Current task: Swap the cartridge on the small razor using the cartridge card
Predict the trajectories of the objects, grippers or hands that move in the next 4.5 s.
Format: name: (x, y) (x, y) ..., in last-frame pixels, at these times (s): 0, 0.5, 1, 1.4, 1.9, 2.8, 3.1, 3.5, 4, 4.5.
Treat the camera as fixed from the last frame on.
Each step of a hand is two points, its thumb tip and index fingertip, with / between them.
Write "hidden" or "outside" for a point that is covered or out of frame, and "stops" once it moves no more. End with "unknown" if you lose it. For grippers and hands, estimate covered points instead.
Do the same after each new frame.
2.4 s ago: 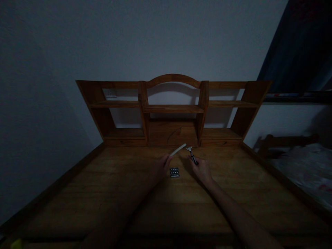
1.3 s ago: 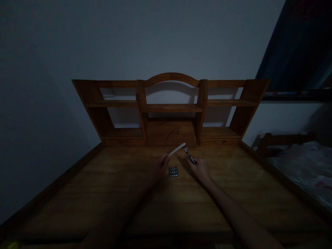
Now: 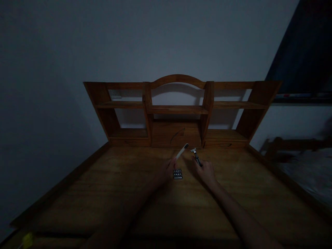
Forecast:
black and silver razor handle: (197, 158) (195, 160) (201, 159) (198, 162) (200, 162) (204, 161) (200, 163) stops
right hand: (193, 159)/(195, 168) (195, 162)/(196, 166) (196, 157)/(201, 167) (192, 161)/(199, 170) (193, 161)/(200, 169) (197, 158)/(203, 167) (194, 160)/(200, 169) stops

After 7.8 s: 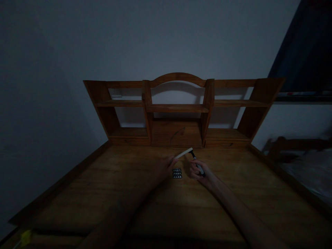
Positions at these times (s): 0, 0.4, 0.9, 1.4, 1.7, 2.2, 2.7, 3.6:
white toothbrush: (182, 154) (183, 154) (182, 154) (181, 154) (181, 154) (180, 153) (175, 149) (179, 151)

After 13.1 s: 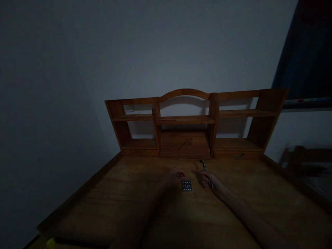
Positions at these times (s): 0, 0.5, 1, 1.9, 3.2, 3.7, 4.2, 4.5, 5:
black and silver razor handle: (207, 174) (208, 176) (208, 175) (208, 175) (197, 176) stops
razor cartridge: (186, 182) (186, 182) (187, 182) (187, 181) (189, 170) (193, 171) stops
left hand: (187, 180)/(186, 178) (188, 181)/(188, 180) (188, 179)/(188, 180) (186, 179)/(186, 179) (190, 170)/(189, 172) (192, 173)/(192, 173) (192, 175)/(192, 171) stops
right hand: (199, 171)/(206, 179) (200, 171)/(207, 181) (200, 172)/(207, 181) (200, 171)/(208, 181) (198, 177)/(202, 187) (199, 177)/(206, 188) (198, 177)/(205, 188) (198, 176)/(203, 187) (198, 177)/(206, 187)

